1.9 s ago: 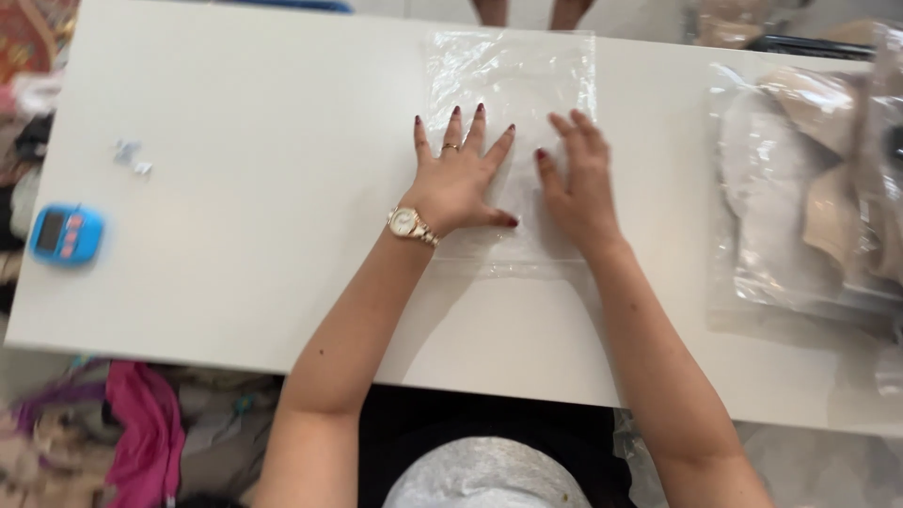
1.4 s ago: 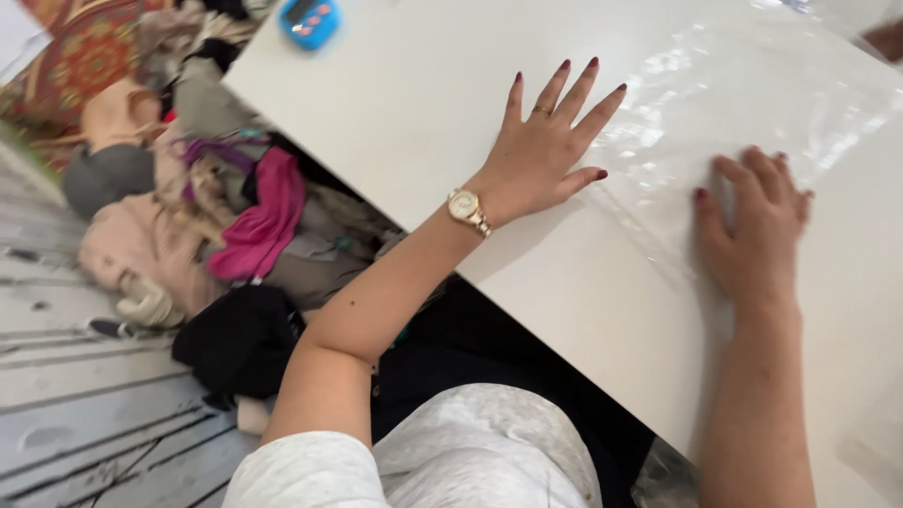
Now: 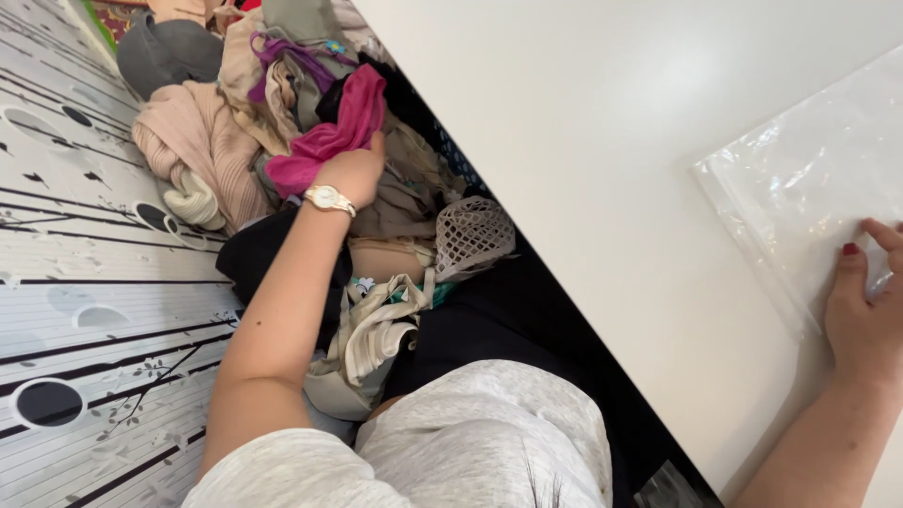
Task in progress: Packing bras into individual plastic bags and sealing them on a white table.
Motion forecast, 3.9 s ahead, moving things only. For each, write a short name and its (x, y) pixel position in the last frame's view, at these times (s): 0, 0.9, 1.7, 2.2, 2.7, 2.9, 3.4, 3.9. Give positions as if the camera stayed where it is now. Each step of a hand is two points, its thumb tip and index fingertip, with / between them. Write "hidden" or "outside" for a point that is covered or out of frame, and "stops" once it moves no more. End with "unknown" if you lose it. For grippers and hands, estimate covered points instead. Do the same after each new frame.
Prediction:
taupe strapless bra: (399, 183) outside (796, 182) (827, 195) (778, 197) (765, 194) (749, 231) (819, 311)
left hand: (349, 181)/(377, 132) outside (759, 77)/outside (827, 10)/(742, 56) (712, 74)/(673, 36) (698, 126)/(655, 60) (729, 142)/(717, 123) outside
right hand: (858, 250)/(866, 226) (885, 280)/(902, 260) (902, 250)/outside outside outside (874, 250)/outside (885, 280)/outside (880, 297)/outside

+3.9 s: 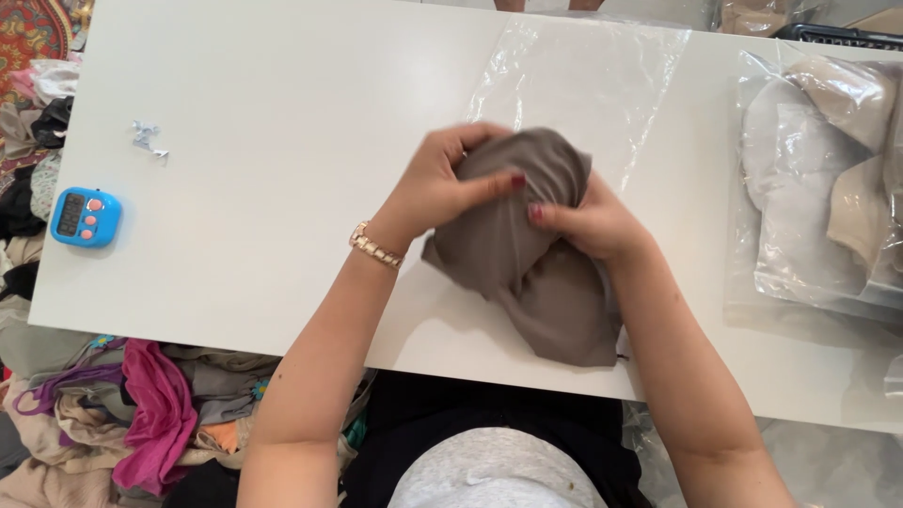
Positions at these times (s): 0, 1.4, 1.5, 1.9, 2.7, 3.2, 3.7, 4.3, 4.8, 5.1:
clear zip plastic bag: (571, 106) (469, 91) (469, 91) (466, 87) (451, 68) (507, 75) (531, 80) (480, 70) stops
taupe strapless bra: (529, 243) (583, 207) (583, 208) (566, 225) (554, 217) (555, 218) (573, 198) (524, 150) (514, 162) (512, 168)
left hand: (521, 183)/(516, 135) (483, 152)/(471, 137) (483, 154)/(472, 140) (472, 135)/(465, 136) (450, 140)/(482, 100) (514, 186)/(549, 146) (515, 202)/(572, 176) (465, 157)/(498, 105) (475, 153)/(491, 104) (470, 154)/(499, 110)
right hand: (533, 216)/(520, 149) (604, 128)/(614, 109) (605, 128)/(614, 109) (581, 164)/(593, 127) (567, 158)/(574, 120) (537, 179)/(548, 142) (575, 134)/(585, 111) (558, 160)/(592, 119) (507, 214)/(529, 175) (495, 224)/(525, 157)

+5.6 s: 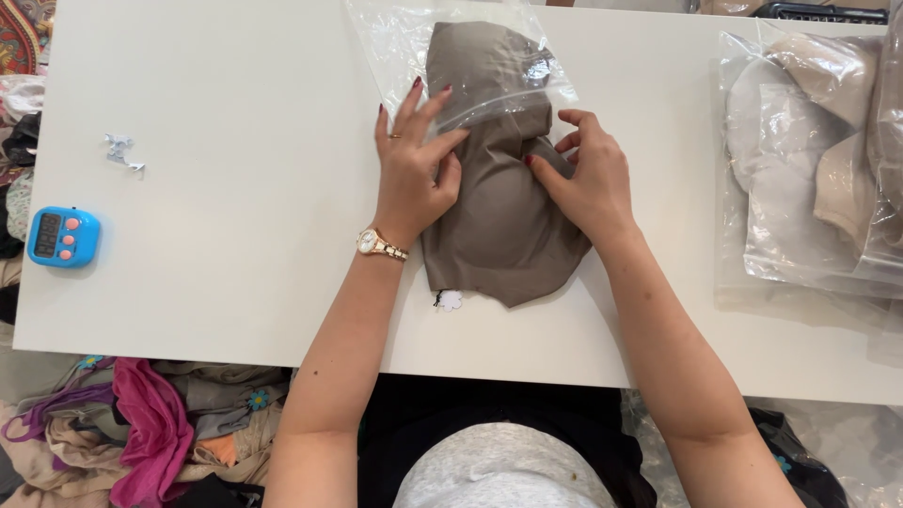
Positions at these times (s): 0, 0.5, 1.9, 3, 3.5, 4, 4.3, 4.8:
taupe strapless bra: (497, 158) (498, 156) (487, 160) (486, 135) (466, 120) (463, 125) (458, 116) (448, 99)
left hand: (448, 154)/(464, 136) (461, 192)/(441, 179) (474, 214)/(431, 174) (485, 175)/(492, 135) (455, 158)/(458, 121) (445, 154)/(443, 117) (453, 155)/(453, 118) (451, 154)/(453, 117)
right hand: (531, 163)/(561, 120) (553, 140)/(569, 160) (520, 181)/(532, 136) (530, 147)/(537, 124) (505, 172)/(550, 104) (487, 207)/(535, 211) (478, 219)/(520, 186) (493, 180)/(518, 139)

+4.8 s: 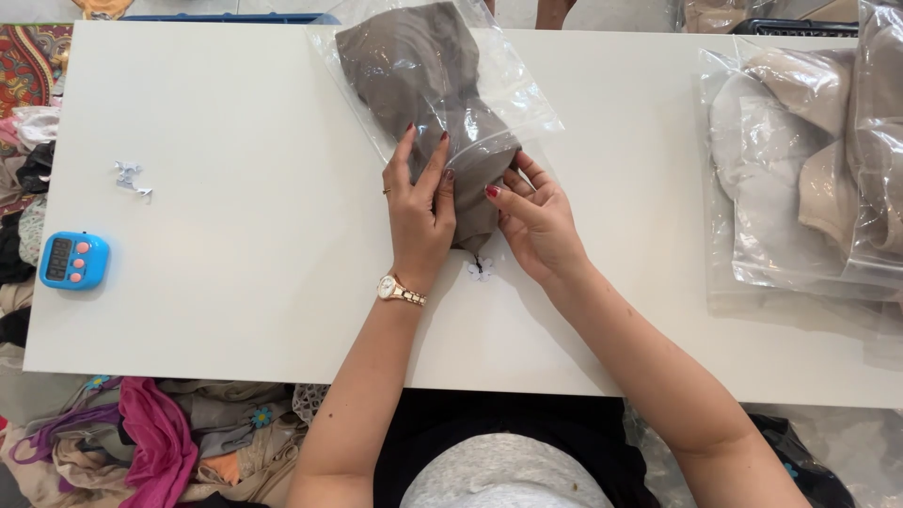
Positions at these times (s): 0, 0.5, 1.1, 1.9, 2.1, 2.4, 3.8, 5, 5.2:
clear zip plastic bag: (437, 92) (442, 96) (469, 107) (487, 119) (484, 115) (464, 102) stops
taupe strapless bra: (440, 120) (439, 120) (461, 114) (473, 116) (470, 111) (453, 97) stops
left hand: (445, 172)/(445, 137) (459, 178)/(460, 143) (506, 214)/(523, 181) (517, 230)/(516, 170) (503, 235)/(503, 164) (437, 194)/(449, 175) (433, 185)/(443, 180) (459, 200)/(463, 160) (454, 185)/(467, 165)
right hand: (486, 196)/(509, 156) (470, 206)/(491, 153) (518, 172)/(533, 140) (523, 160)/(508, 151) (524, 160)/(505, 154) (479, 200)/(469, 186) (494, 198)/(486, 199) (491, 199)/(489, 193) (509, 187)/(502, 189)

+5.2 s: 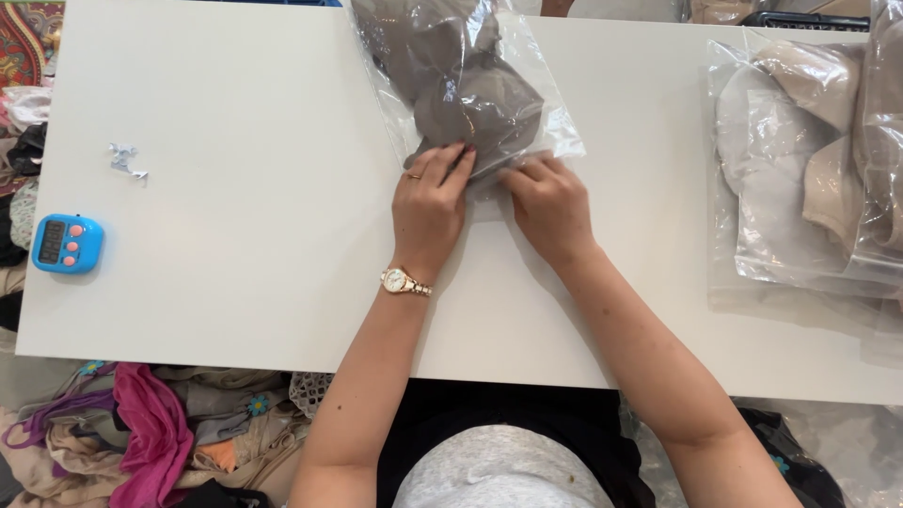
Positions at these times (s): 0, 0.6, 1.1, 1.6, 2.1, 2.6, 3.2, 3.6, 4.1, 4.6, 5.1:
clear zip plastic bag: (463, 87) (444, 91) (438, 92) (421, 101) (422, 103) (425, 104) (428, 104) (435, 101) (448, 98) (449, 97) (467, 90)
taupe strapless bra: (454, 79) (436, 81) (430, 84) (417, 90) (416, 93) (420, 95) (422, 96) (429, 93) (442, 89) (443, 91) (456, 84)
left hand: (456, 176)/(471, 156) (451, 182)/(449, 163) (425, 179)/(431, 173) (471, 179)/(474, 174) (491, 187)/(486, 178) (486, 188)/(488, 186) (488, 186)/(490, 182) (480, 185)/(483, 185) (479, 184)/(478, 182) (478, 183)/(480, 184) (470, 182)/(474, 179)
right hand: (512, 179)/(504, 180) (491, 197)/(491, 179) (553, 131)/(587, 117) (522, 180)/(513, 159) (513, 170)/(505, 173) (511, 174)/(510, 182) (509, 177)/(507, 187) (516, 173)/(513, 182) (521, 162)/(521, 170) (511, 169)/(516, 174) (531, 150)/(532, 159)

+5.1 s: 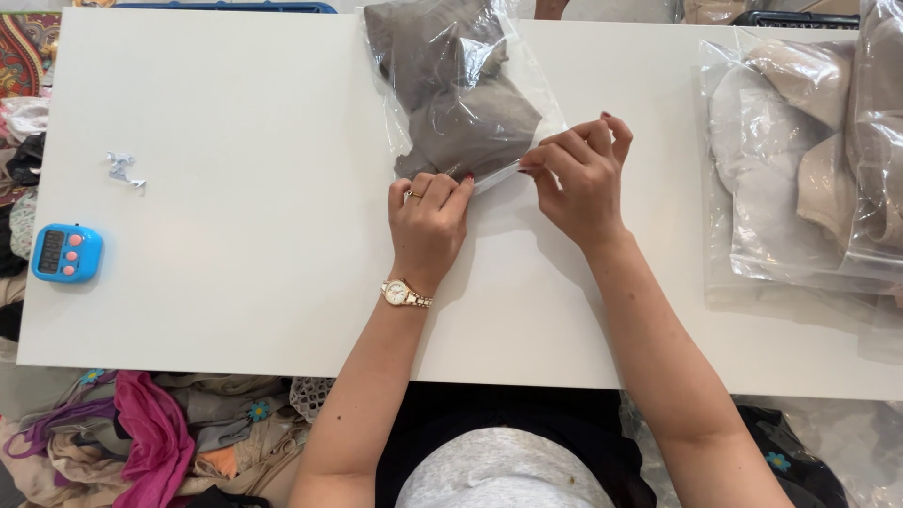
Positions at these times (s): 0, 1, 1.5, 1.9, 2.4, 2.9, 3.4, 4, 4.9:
clear zip plastic bag: (463, 93) (489, 86) (489, 94) (492, 92) (482, 97) (491, 182) (495, 194) stops
taupe strapless bra: (451, 87) (479, 82) (481, 88) (483, 87) (474, 91) (487, 179) stops
left hand: (467, 185)/(471, 181) (465, 183)/(467, 182) (471, 188)/(475, 190) (484, 193)/(480, 190) (460, 186)/(469, 192) (461, 196)/(476, 176) (496, 133)/(491, 94) (495, 135)/(491, 99) (526, 136)/(525, 98)
right hand: (527, 152)/(528, 161) (537, 144)/(534, 151) (498, 172)/(499, 176) (503, 170)/(503, 184) (501, 168)/(506, 178) (531, 292)/(513, 245) (463, 259)/(483, 179) (462, 247)/(482, 177) (463, 248)/(484, 183)

